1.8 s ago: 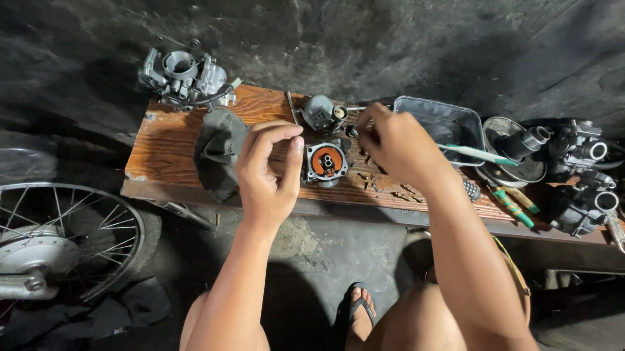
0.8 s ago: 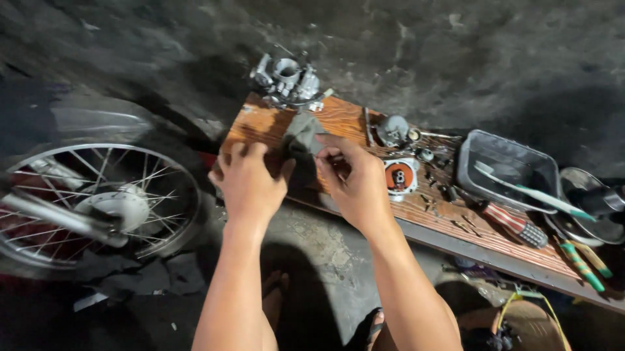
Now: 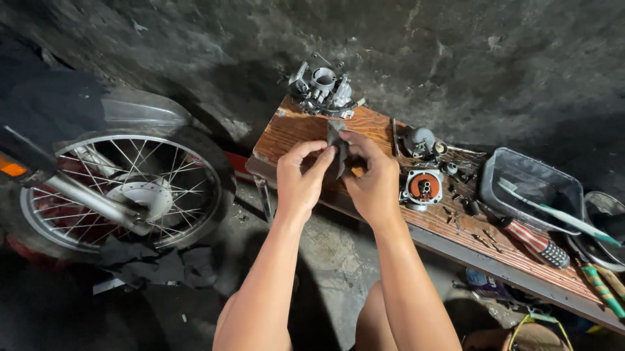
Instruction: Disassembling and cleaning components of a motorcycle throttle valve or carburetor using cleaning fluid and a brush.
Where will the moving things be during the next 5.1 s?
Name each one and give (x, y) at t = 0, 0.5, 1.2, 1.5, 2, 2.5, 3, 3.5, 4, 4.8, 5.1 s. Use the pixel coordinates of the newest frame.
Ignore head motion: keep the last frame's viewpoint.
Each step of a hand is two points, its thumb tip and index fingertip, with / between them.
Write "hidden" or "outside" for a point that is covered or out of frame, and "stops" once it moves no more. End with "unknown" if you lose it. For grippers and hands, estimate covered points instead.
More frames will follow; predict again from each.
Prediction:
grey cloth rag: (336, 148) (340, 156) (337, 150) (337, 152) (337, 153) (336, 154) (337, 143) (346, 156) stops
small metal pin: hidden hidden hidden hidden hidden hidden (341, 154) (441, 200) (440, 204) (433, 200) (431, 200)
left hand: (337, 149)/(332, 144) (340, 147)/(338, 151) (335, 150)/(339, 154) (337, 143)/(326, 142) (338, 151)/(335, 148) (329, 147)/(339, 149) (324, 142)/(321, 138) (393, 171)/(393, 158) (437, 206)/(432, 195) (430, 201)/(431, 200) (430, 200)/(432, 201)
right hand: (339, 156)/(345, 136) (342, 161)/(347, 138) (334, 160)/(339, 145) (336, 162)/(338, 145) (346, 170)/(337, 148) (345, 152)/(341, 142) (352, 156)/(350, 155) (464, 185)/(454, 190) (458, 204)/(450, 206) (445, 200)/(439, 205) (441, 200)/(439, 202)

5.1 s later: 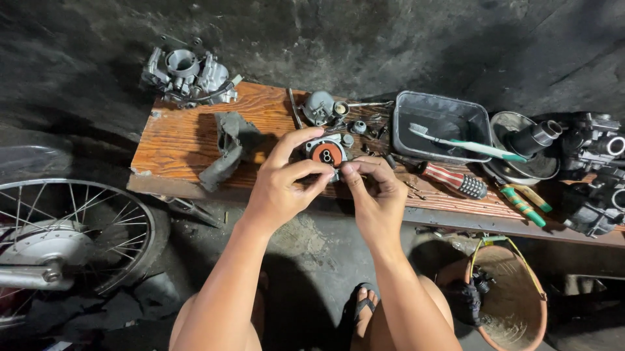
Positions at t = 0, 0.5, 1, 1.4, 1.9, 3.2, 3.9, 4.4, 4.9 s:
left hand: (333, 170)/(332, 171) (332, 171)/(332, 170) (331, 171)/(332, 169) (333, 172)/(329, 166) (331, 173)/(325, 142) (328, 173)/(320, 141) stops

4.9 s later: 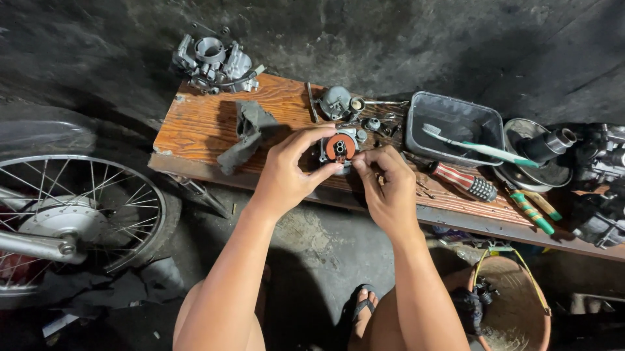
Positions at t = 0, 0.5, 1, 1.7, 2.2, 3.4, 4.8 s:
small metal pin: (350, 161) (355, 162) (354, 161) (354, 163) (353, 162) (365, 162) (333, 161)
left hand: (341, 164)/(337, 131) (345, 164)/(339, 134) (345, 163)/(341, 133) (346, 162)/(342, 131) (343, 165)/(343, 129) (341, 164)/(345, 134) (328, 162)/(328, 163)
right hand: (359, 158)/(357, 159) (363, 158)/(360, 166) (361, 159)/(360, 166) (362, 159)/(361, 161) (362, 159)/(359, 162) (373, 156)/(372, 162) (347, 159)/(355, 132)

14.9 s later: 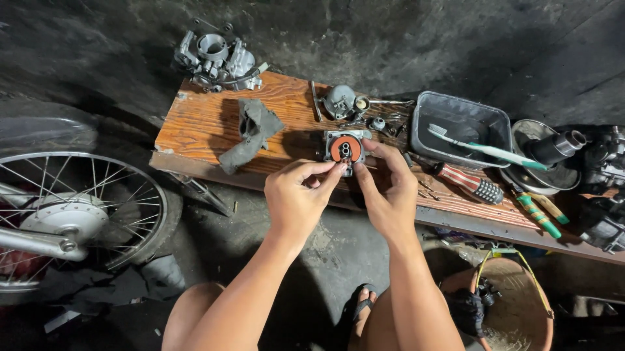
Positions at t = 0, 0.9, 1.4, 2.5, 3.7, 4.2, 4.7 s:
small metal pin: hidden (348, 164) (353, 164) hidden (448, 162) (446, 151) (461, 116)
green and white toothbrush: (487, 149) (487, 149) (487, 149) (487, 149) (483, 147) (496, 136) (520, 142)
left hand: (344, 167)/(336, 163) (343, 168)/(338, 164) (346, 165)/(334, 161) (419, 176)/(434, 164) (446, 162)/(450, 153) (439, 152)/(437, 150) (457, 116)/(451, 121)
right hand: (360, 164)/(365, 142) (355, 166)/(357, 169) (362, 165)/(363, 169) (568, 183)/(565, 177) (494, 153)/(494, 143) (515, 145)/(506, 146) (538, 152)/(530, 159)

